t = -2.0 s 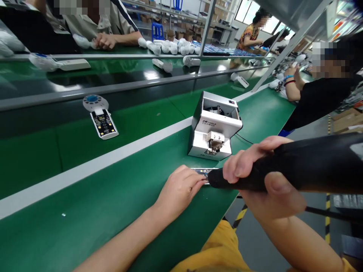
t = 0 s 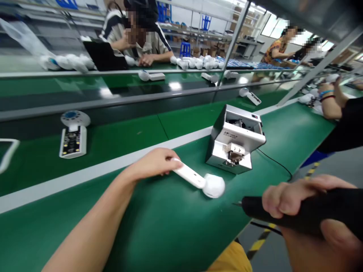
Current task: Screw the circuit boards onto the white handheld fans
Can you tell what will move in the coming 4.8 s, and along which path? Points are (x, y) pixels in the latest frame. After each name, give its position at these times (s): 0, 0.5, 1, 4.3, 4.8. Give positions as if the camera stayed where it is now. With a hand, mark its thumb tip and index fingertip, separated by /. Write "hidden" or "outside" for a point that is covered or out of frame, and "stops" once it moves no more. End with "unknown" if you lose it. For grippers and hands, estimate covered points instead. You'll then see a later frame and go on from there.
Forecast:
black electric screwdriver: (309, 212) (287, 196) (272, 183) hidden hidden
white handheld fan: (199, 180) (158, 120) hidden outside outside
white handheld fan: (250, 96) (250, 96) (250, 96) (171, 126) (183, 207)
left hand: (181, 166)/(179, 167) (158, 126)/(160, 132) unknown
right hand: (323, 219)/(311, 184) (266, 189)/(270, 179) (267, 171)/(264, 168) unknown

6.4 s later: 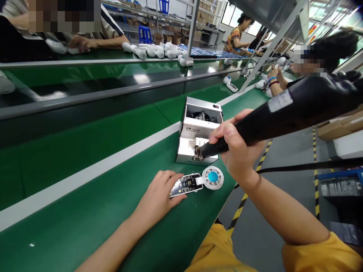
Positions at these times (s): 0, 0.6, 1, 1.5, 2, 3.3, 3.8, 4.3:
black electric screwdriver: (281, 112) (254, 139) (239, 137) (233, 138) (229, 137) (264, 170) (266, 174) (262, 176)
right hand: (223, 125)/(236, 122) (210, 152)/(220, 142) (201, 152)/(211, 143) (195, 154)/(206, 143) (201, 151)/(211, 134) (215, 181)/(225, 165) (223, 183)/(231, 163) (212, 188)/(220, 168)

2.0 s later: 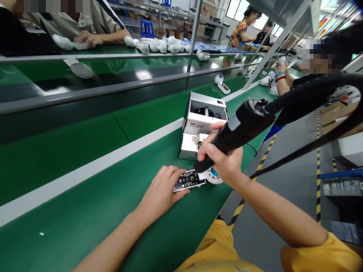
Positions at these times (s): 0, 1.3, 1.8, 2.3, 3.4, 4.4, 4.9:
black electric screwdriver: (235, 132) (273, 166) (275, 170) (269, 173) (244, 136) (281, 114) (252, 159)
white handheld fan: (196, 178) (196, 179) (195, 178) (194, 180) (200, 176) (206, 175) (186, 179)
right hand: (206, 146)/(217, 129) (220, 176)/(231, 161) (229, 178)/(237, 159) (216, 183)/(225, 164) (198, 152)/(209, 136) (232, 123)/(245, 116) (196, 178)/(203, 157)

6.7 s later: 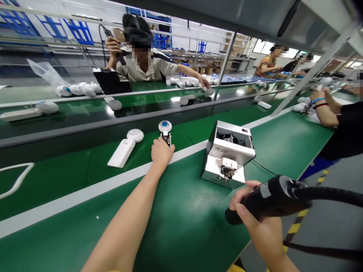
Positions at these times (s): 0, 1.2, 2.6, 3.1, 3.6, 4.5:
black electric screwdriver: (267, 200) (313, 149) (304, 151) (305, 191) (299, 194) (267, 167)
white handheld fan: (165, 134) (226, 198) (225, 200) (221, 199) (220, 199) (223, 202)
left hand: (173, 145)/(162, 140) (207, 208)/(213, 193) (205, 209)/(211, 194) (205, 208)/(212, 193) (205, 212)/(210, 189) (208, 212)/(208, 194)
right hand: (235, 200)/(246, 187) (252, 150)/(269, 147) (258, 149)/(275, 144) (249, 190)/(260, 181) (253, 188)/(265, 175) (220, 172)/(232, 163)

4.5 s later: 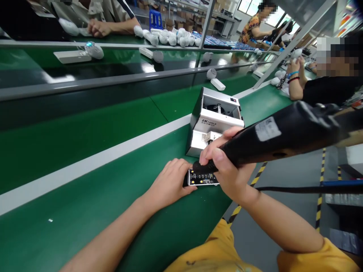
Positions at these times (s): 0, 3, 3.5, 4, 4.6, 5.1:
black electric screwdriver: (269, 138) hidden hidden (259, 158) (263, 158) (347, 134)
white handheld fan: (209, 177) (71, 132) stops
white handheld fan: (216, 80) (216, 80) (172, 63) (113, 181) (182, 182) (208, 174)
left hand: (193, 187)/(193, 171) (166, 112)/(169, 100) (176, 97)/(175, 90) (110, 173)/(111, 159) (168, 188)/(177, 169) (184, 183)/(187, 166)

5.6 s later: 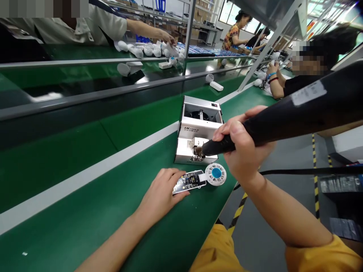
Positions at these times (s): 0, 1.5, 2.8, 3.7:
black electric screwdriver: (289, 115) (253, 133) (265, 168) (237, 141)
left hand: (186, 191)/(186, 174) (186, 192)/(186, 175) (186, 194)/(186, 174) (182, 193)/(180, 179)
right hand: (232, 122)/(247, 118) (211, 148)/(224, 130) (216, 177)/(226, 157) (186, 159)/(197, 146)

